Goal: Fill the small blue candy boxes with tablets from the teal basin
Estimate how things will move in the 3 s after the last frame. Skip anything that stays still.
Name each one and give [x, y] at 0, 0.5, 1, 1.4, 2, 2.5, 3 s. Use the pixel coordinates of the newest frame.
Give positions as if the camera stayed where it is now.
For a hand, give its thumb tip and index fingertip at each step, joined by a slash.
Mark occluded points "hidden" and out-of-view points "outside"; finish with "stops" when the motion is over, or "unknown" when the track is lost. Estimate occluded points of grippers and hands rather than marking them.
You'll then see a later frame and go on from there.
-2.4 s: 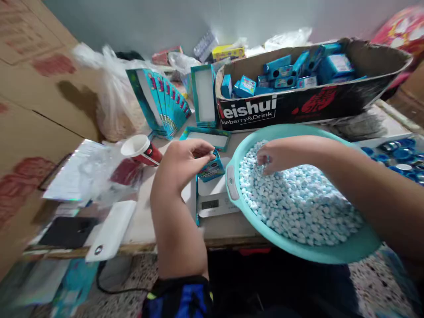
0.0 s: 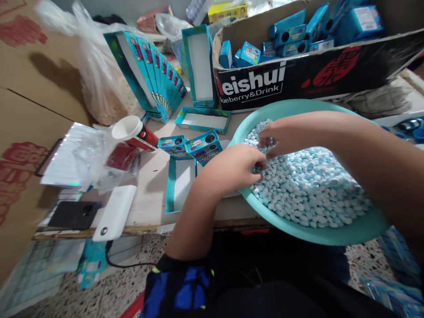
left hand: [256, 174]/[264, 178] [256, 173]/[265, 174] [257, 169]/[264, 175] [200, 135]/[203, 130] [201, 136]/[204, 129] [194, 129]/[196, 123] [194, 130]/[196, 123]

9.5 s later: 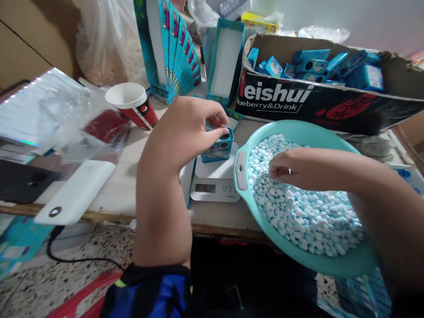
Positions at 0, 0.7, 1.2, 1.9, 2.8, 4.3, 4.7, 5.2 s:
small blue candy box: [218, 147] [218, 147] [218, 147] [218, 147] [218, 147] [178, 134] [173, 129] [169, 137]
left hand: [226, 131]/[227, 131] [214, 88]/[209, 93] [220, 89]/[210, 96] [256, 138]/[259, 135] [257, 171]/[258, 182] [188, 143]/[181, 124] [192, 131]/[151, 104] [185, 126]/[153, 105]

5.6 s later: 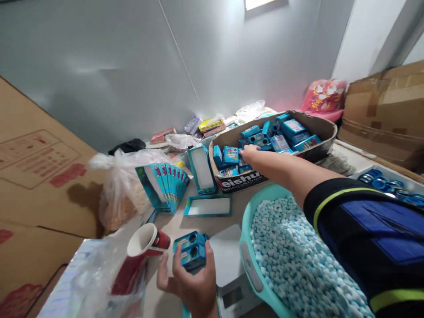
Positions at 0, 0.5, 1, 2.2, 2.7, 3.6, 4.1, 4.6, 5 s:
small blue candy box: hidden hidden [213, 239] [232, 242] [232, 244] [226, 242] [215, 224] [260, 207] [264, 204]
left hand: [204, 243]/[177, 244] [201, 261]/[192, 263] [168, 283]/[165, 281] [241, 257]/[234, 249] [182, 267]/[167, 250] [241, 256]/[223, 228] [238, 222]/[215, 214] [276, 217]/[256, 196] [278, 215]/[266, 197]
right hand: [242, 169]/[239, 153] [240, 163]/[244, 142] [226, 266]/[206, 235] [286, 240]/[273, 227] [288, 262]/[276, 248] [305, 286]/[299, 266] [309, 293]/[285, 241] [297, 246]/[283, 208] [288, 254]/[274, 228]

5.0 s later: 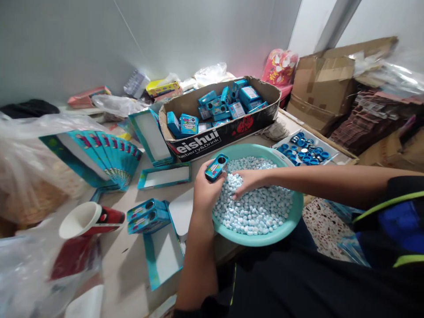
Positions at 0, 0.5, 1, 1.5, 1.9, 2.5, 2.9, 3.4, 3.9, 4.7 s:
small blue candy box: [217, 168] [218, 168] [218, 169] [225, 174] [227, 176] [233, 176] [232, 177] [230, 178] [231, 177] [217, 172]
handful of white and blue tablets: hidden hidden [246, 170] [240, 151] [238, 153] [243, 152] [243, 156] [243, 158] hidden hidden
left hand: [226, 174]/[217, 162] [225, 177]/[217, 162] [224, 177]/[214, 164] [228, 182]/[225, 166] [230, 183]/[227, 166] [236, 182]/[234, 164] [237, 184]/[234, 165] [237, 183]/[232, 165] [237, 183]/[233, 170] [227, 177]/[219, 164]
right hand: [233, 201]/[225, 186] [226, 170]/[223, 184] [242, 154]/[234, 161] [243, 134]/[236, 138] [239, 136]/[235, 141] [243, 138]/[241, 144] [241, 143]/[238, 148] [241, 135]/[236, 155] [227, 145]/[219, 158] [228, 158]/[221, 155]

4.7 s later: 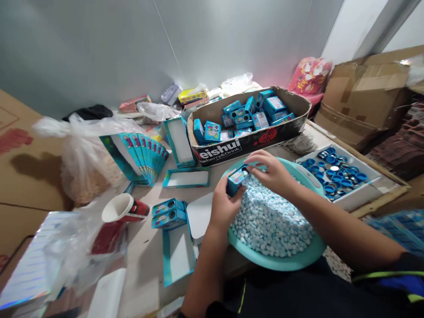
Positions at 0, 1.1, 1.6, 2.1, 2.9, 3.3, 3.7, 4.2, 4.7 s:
small blue candy box: [237, 180] [240, 182] [228, 178] [231, 179] [239, 182] [251, 188] stops
left hand: [248, 188]/[240, 173] [249, 190]/[241, 174] [237, 183]/[227, 172] [240, 184]/[231, 173] [246, 188]/[238, 174] [256, 197]/[255, 179] [258, 197]/[256, 179] [254, 197]/[255, 178] [256, 196]/[253, 177]
right hand: [250, 169]/[243, 165] [246, 173]/[250, 180] [246, 195]/[246, 184] [249, 230]/[243, 203] [255, 186]/[258, 185] [256, 162]/[261, 162] [257, 162]/[262, 164] [259, 162]/[260, 167] [259, 163]/[257, 168]

